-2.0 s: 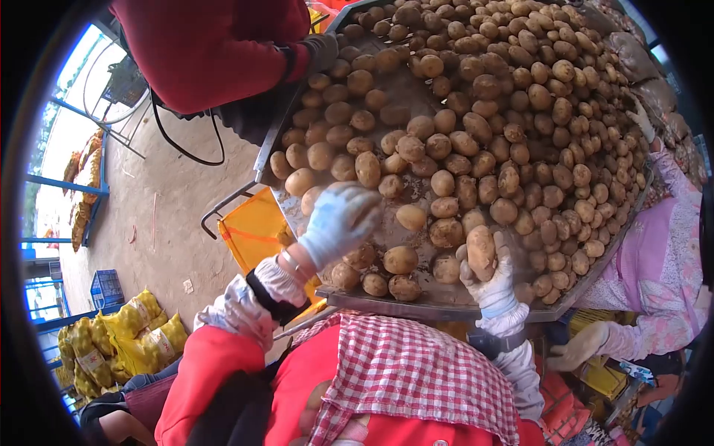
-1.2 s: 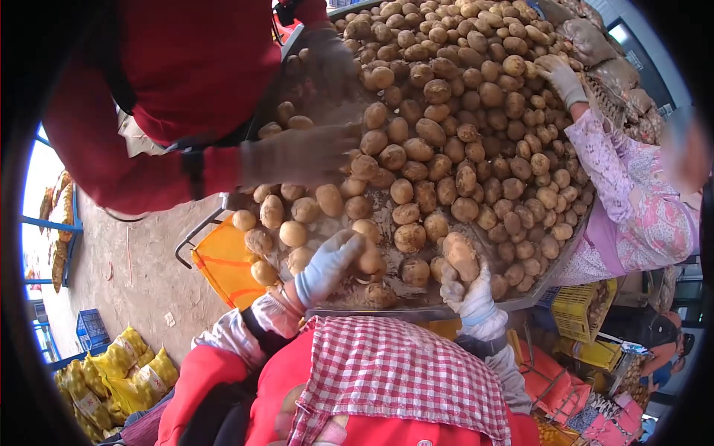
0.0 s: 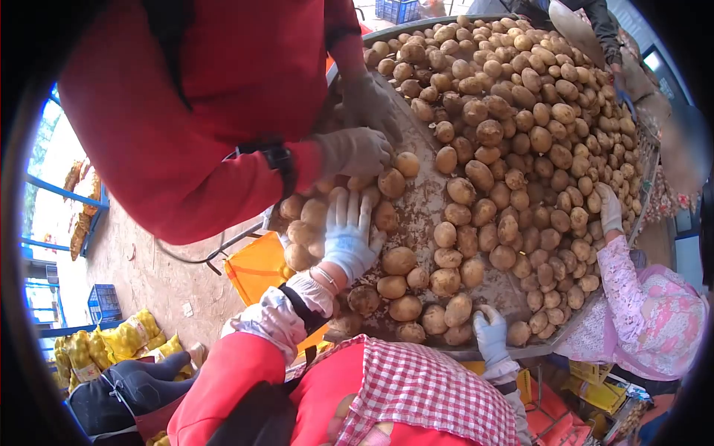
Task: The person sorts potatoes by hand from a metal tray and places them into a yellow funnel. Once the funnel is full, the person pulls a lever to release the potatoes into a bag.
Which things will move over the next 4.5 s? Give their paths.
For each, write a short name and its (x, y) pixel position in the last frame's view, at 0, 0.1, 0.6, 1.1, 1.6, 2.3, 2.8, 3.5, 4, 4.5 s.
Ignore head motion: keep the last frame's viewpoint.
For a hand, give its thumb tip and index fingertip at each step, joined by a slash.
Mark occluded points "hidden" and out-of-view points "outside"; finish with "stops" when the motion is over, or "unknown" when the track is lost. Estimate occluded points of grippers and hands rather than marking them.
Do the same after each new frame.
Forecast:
handful of small potatoes: hidden hidden hidden (480, 321) (499, 305) (481, 308) (540, 340) (600, 400) hidden hidden
left hand: (385, 240)/(379, 206) (385, 257)/(385, 223) (359, 216)/(355, 190) (430, 253)/(421, 234) (419, 257)/(427, 234) (425, 298)/(446, 262) (428, 317)/(443, 281) (421, 308)/(437, 278) (419, 301)/(432, 273) (448, 342)/(465, 318)
right hand: (474, 312)/(474, 308) (475, 314)/(474, 309) (477, 310)/(475, 306) (495, 294)/(480, 279) (513, 289)/(488, 278) (472, 304)/(489, 297) (559, 329)/(543, 319) (612, 407)/(613, 393) (535, 424)/(528, 421) (552, 398)/(555, 390)

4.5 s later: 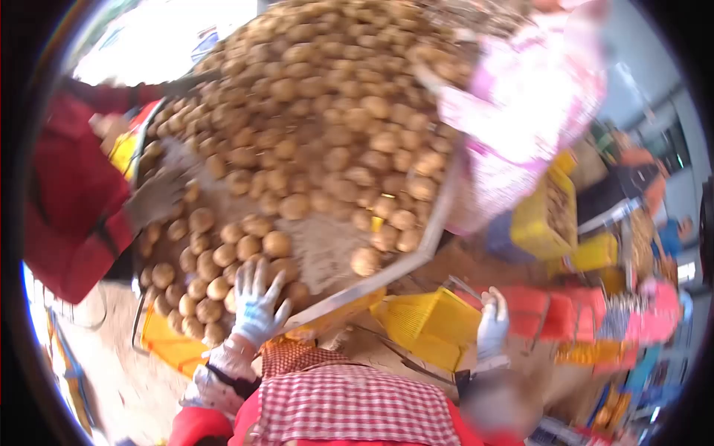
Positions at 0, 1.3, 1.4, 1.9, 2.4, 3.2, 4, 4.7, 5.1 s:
left hand: (286, 304)/(281, 272) (241, 256)/(226, 228) (235, 282)/(220, 252) (258, 309)/(239, 271) (212, 270)/(196, 240) (248, 287)/(233, 255) (237, 227)/(226, 204) (231, 312)/(208, 283) (219, 317)/(196, 291)
right hand: (490, 298)/(490, 288) (340, 253)/(349, 227) (370, 236)/(383, 210) (299, 271)/(306, 235) (291, 193)/(292, 169) (331, 219)/(310, 218) (563, 327)/(553, 314) (314, 284)/(318, 270) (278, 231)/(296, 209)

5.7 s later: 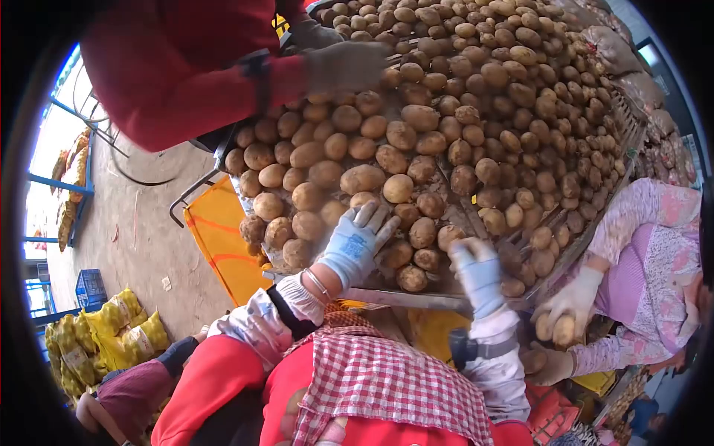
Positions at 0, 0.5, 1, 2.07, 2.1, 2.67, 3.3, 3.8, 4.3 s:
pair of muddy potatoes: (455, 240) (462, 271) (468, 289) (619, 375) (619, 375) hidden hidden hidden hidden
left hand: (384, 246)/(399, 213) (371, 214)/(386, 207) (400, 220)/(416, 198) (380, 260)/(400, 230) (380, 261)/(400, 230) (370, 223)/(349, 187) (323, 266)/(307, 224) (369, 193)/(359, 164) (375, 226)/(372, 189)
right hand: (439, 251)/(447, 244) (493, 256)/(454, 249) (489, 284)/(471, 267) (602, 401)/(602, 385) (599, 394)/(597, 382) (491, 312)/(479, 314) (385, 286)/(397, 256) (436, 268)/(453, 244) (439, 264)/(454, 239)

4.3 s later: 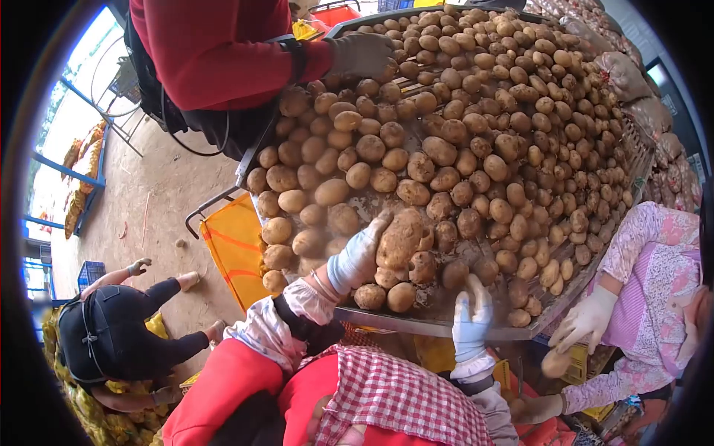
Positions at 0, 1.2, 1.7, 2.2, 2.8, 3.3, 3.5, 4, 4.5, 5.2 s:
large muddy potato: (402, 239) (460, 252) (446, 265) hidden hidden hidden hidden hidden hidden hidden
long pale potato: hidden hidden hidden (465, 265) (484, 282) (489, 289) (493, 263) (503, 306) (513, 355) hidden
large round potato: hidden hidden hidden hidden hidden (340, 137) (424, 199) (471, 287) (487, 335) hidden
left hand: (400, 256)/(399, 220) (454, 283)/(457, 225) (446, 241)/(454, 283) (444, 247)/(443, 259) (366, 180)/(373, 150) (337, 120)/(350, 121) (406, 169)/(429, 170) (447, 285)/(460, 238) (486, 281)/(488, 295) (406, 232)/(407, 188)
right hand: (457, 295)/(472, 272) (467, 261)/(476, 228) (451, 252)/(455, 239) (481, 260)/(477, 245) (467, 277)/(490, 268) (502, 282)/(489, 268) (520, 259)/(488, 232) (533, 307)/(509, 283) (535, 360)/(521, 341) (483, 270)/(499, 264)

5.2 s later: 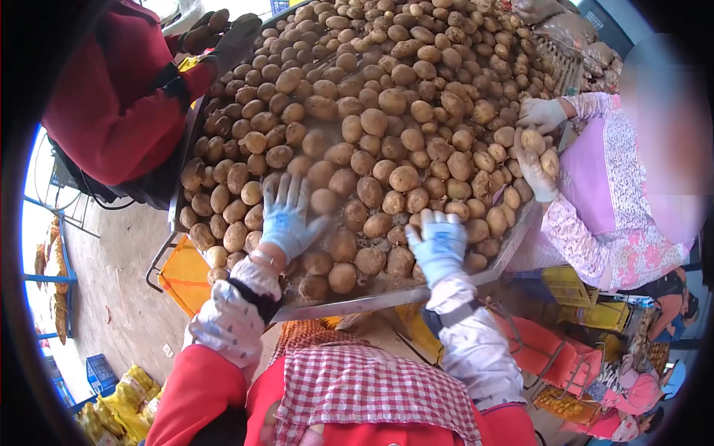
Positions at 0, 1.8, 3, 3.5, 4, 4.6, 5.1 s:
handful of potatoes: hidden hidden hidden hidden (400, 242) (420, 262) (427, 262)
left hand: (321, 219)/(306, 179) (295, 266)/(296, 230) (286, 282)/(262, 243) (262, 260)/(240, 231) (320, 220)/(305, 200) (238, 258)/(220, 237) (290, 262)/(270, 229)
right hand: (411, 229)/(425, 217) (583, 351)/(573, 342) (363, 292)/(364, 253) (385, 259)/(388, 235) (396, 256)/(396, 237) (422, 249)/(415, 248) (422, 253)/(417, 251)

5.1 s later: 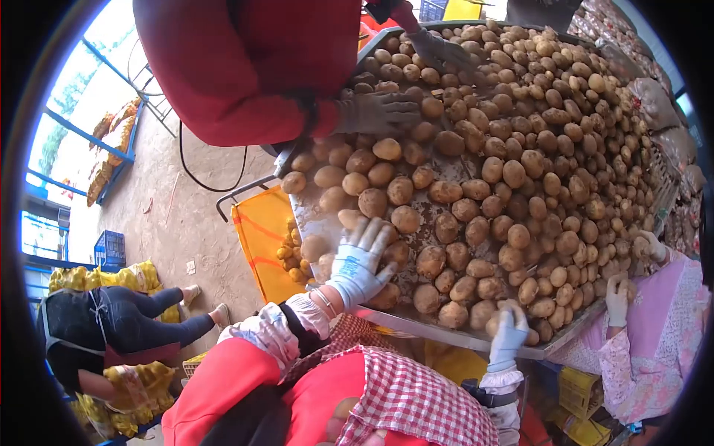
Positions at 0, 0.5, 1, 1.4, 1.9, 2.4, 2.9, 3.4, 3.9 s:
handful of potatoes: (501, 320) (491, 322) (490, 323) (478, 316) (503, 320) (507, 402) (522, 433) (533, 401) (535, 419)
left hand: (390, 265)/(388, 227) (341, 207)/(332, 194) (385, 256)/(382, 233) (480, 303)/(493, 268) (380, 261)/(373, 244) (434, 256)/(446, 234) (457, 265)/(475, 239) (441, 251)/(452, 213) (420, 281)/(435, 243)
right hand: (501, 310)/(497, 306) (499, 311)/(493, 301) (498, 312)/(494, 302) (508, 291)/(474, 279) (528, 318)/(507, 298) (526, 399)/(506, 394) (546, 445)/(542, 421) (519, 402)/(558, 394) (553, 422)/(543, 397)

